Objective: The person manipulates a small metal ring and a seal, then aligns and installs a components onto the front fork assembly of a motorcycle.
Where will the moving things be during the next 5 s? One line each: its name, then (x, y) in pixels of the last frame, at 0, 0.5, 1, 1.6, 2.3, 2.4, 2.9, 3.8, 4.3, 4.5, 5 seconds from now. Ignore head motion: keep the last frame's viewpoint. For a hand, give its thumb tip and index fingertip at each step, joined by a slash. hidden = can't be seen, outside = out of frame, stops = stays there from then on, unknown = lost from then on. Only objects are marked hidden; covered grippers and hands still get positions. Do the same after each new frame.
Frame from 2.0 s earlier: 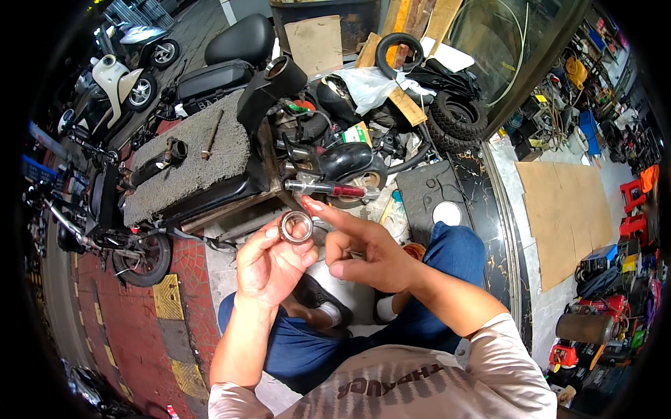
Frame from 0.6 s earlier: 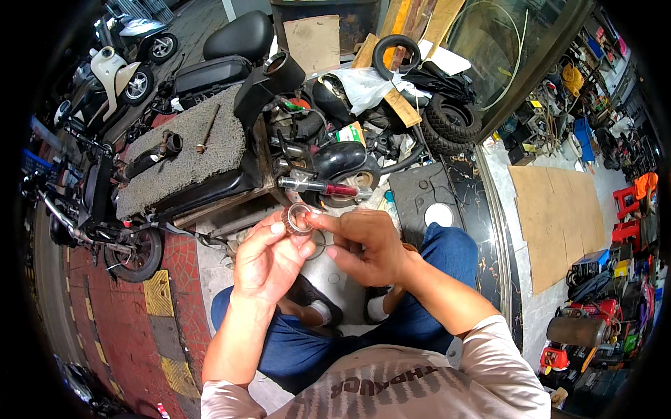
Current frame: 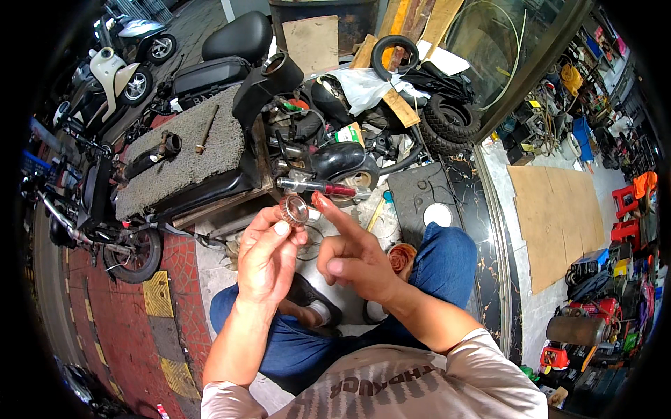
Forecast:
small metal roller bearing ring: (295, 211) (291, 212) (293, 217) (292, 213) (303, 225) (305, 224) (311, 225) (312, 228) (306, 227) (304, 222) (298, 219)
left hand: (281, 225)/(288, 213) (283, 230)/(287, 216) (286, 236)/(290, 223) (275, 225)/(289, 218) (289, 234)/(298, 229) (296, 235)/(302, 231) (306, 241)/(307, 235) (310, 245)/(307, 237) (304, 238)/(307, 233) (291, 232)/(300, 226) (288, 231)/(297, 221)
right hand: (329, 266)/(319, 201) (308, 291)/(311, 220) (317, 265)/(310, 207) (325, 268)/(317, 214) (317, 243)/(322, 219) (315, 243)/(323, 218) (311, 243)/(327, 215) (307, 252)/(328, 215) (301, 267)/(311, 213) (314, 261)/(322, 203) (297, 275)/(313, 209)

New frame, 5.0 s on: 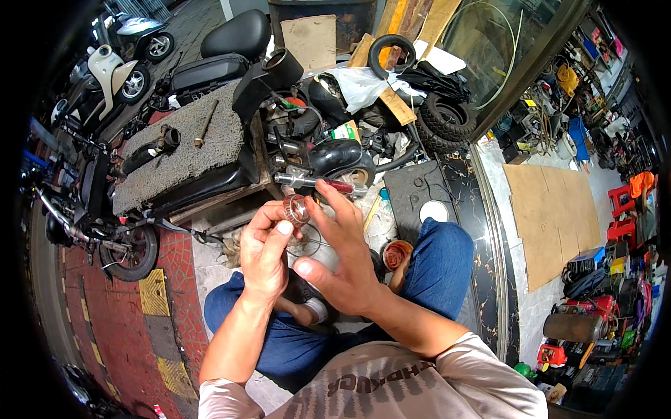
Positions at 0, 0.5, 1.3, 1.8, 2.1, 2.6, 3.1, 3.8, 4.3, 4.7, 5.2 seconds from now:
small metal roller bearing ring: (297, 211) (291, 212) (294, 211) (300, 213) (300, 212) (300, 213) (307, 224) (316, 227) (313, 227) (308, 225) (281, 213)
left hand: (287, 223)/(295, 213) (285, 223)/(296, 212) (275, 217)/(293, 212) (283, 223)/(296, 214) (285, 222)/(296, 213) (290, 224)/(298, 217) (303, 237)/(305, 232) (310, 241)/(307, 236) (304, 230)/(312, 227) (296, 227)/(305, 226) (267, 217)/(278, 212)
right hand: (296, 266)/(313, 201) (292, 272)/(299, 199) (296, 270)/(298, 211) (313, 250)/(308, 210) (301, 261)/(299, 210) (316, 257)/(312, 202) (314, 278)/(310, 213) (334, 254)/(317, 205) (333, 275)/(322, 215) (324, 259)/(312, 210) (430, 220)/(438, 208)

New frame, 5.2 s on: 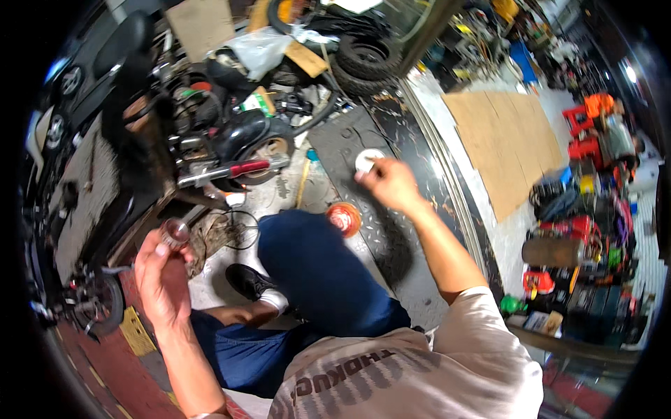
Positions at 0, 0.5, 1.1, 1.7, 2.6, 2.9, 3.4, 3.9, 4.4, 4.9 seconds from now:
small metal roller bearing ring: (175, 234) (188, 220) (197, 225) (194, 223) (197, 238) (199, 237) (192, 237) (191, 242) stops
left hand: (160, 245)/(173, 233) (172, 228)/(181, 226) (185, 232)/(189, 233) (185, 232)/(192, 231) (198, 253)/(193, 249) (200, 250)/(194, 249) (201, 260)/(185, 256) (202, 263)/(184, 259) (202, 262)/(185, 261) (194, 260)/(190, 255)
right hand: (362, 177)/(370, 160) (333, 241)/(336, 224) (332, 240)/(331, 228) (345, 204)/(349, 191) (239, 300)/(198, 212) (247, 282)/(193, 220) (250, 262)/(208, 216) (238, 280)/(200, 220) (243, 273)/(204, 231) (236, 271)/(195, 246)

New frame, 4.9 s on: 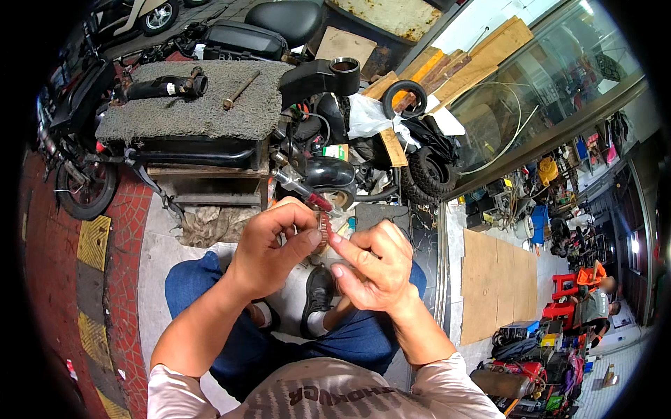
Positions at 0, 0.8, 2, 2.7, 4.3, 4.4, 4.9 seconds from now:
small metal roller bearing ring: (324, 229) (322, 229) (312, 220) (311, 220) (303, 216) (302, 216) (292, 206)
left hand: (318, 240)/(315, 234) (317, 240)/(315, 235) (306, 231)/(306, 220) (303, 223)/(306, 220) (289, 205)/(301, 213) (288, 204)/(300, 212) (274, 206)/(286, 203)
right hand: (338, 267)/(338, 232) (340, 264)/(331, 220) (333, 265)/(322, 200) (342, 263)/(332, 217) (326, 259)/(314, 221) (324, 258)/(311, 219) (362, 245)/(325, 206)

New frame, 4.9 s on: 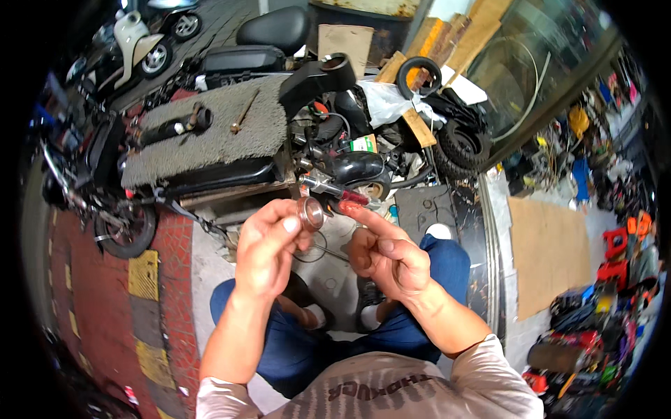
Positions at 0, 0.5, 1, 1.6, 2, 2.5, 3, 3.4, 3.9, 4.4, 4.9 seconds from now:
small metal roller bearing ring: (311, 214) (347, 252) (346, 251) (351, 250) (349, 251) (345, 248) (341, 246) (336, 242) (339, 232) (330, 231) (332, 233)
left hand: (292, 218)/(306, 211) (342, 267)/(345, 261) (347, 266)/(343, 258) (350, 270)/(345, 259) (348, 267)/(344, 257) (344, 265)/(338, 258) (334, 253)/(333, 253) (326, 240)/(328, 247) (327, 237)/(333, 233) (319, 231)/(325, 234) (319, 226)/(325, 234)
right hand: (387, 240)/(347, 205) (416, 274)/(353, 221) (372, 310)/(354, 233) (402, 278)/(351, 227) (372, 298)/(357, 224) (387, 275)/(357, 218) (365, 291)/(351, 231) (356, 287)/(350, 216) (354, 273)/(353, 200) (363, 265)/(342, 219) (357, 266)/(333, 211)

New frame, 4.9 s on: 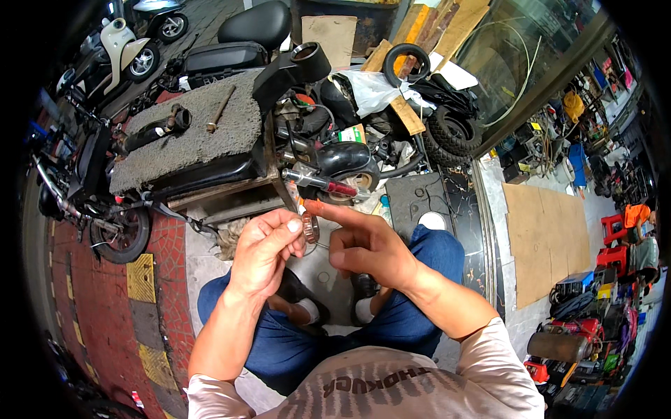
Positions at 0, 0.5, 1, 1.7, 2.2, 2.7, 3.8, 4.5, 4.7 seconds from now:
small metal roller bearing ring: (310, 227) (306, 219) (310, 224) (310, 225) (308, 222) (306, 220) (324, 245) (312, 224) (313, 221)
left hand: (296, 221)/(304, 229) (292, 223)/(303, 217) (301, 239)/(306, 226) (298, 226)/(304, 224) (298, 219)/(305, 223) (292, 214)/(301, 222) (321, 264)/(319, 252) (298, 228)/(305, 228) (299, 229)/(307, 225)
right hand: (336, 261)/(311, 204) (343, 256)/(311, 198) (354, 236)/(312, 200) (339, 273)/(314, 207) (330, 283)/(317, 210) (338, 272)/(322, 213) (350, 246)/(323, 226) (361, 267)/(332, 227) (363, 259)/(323, 205)

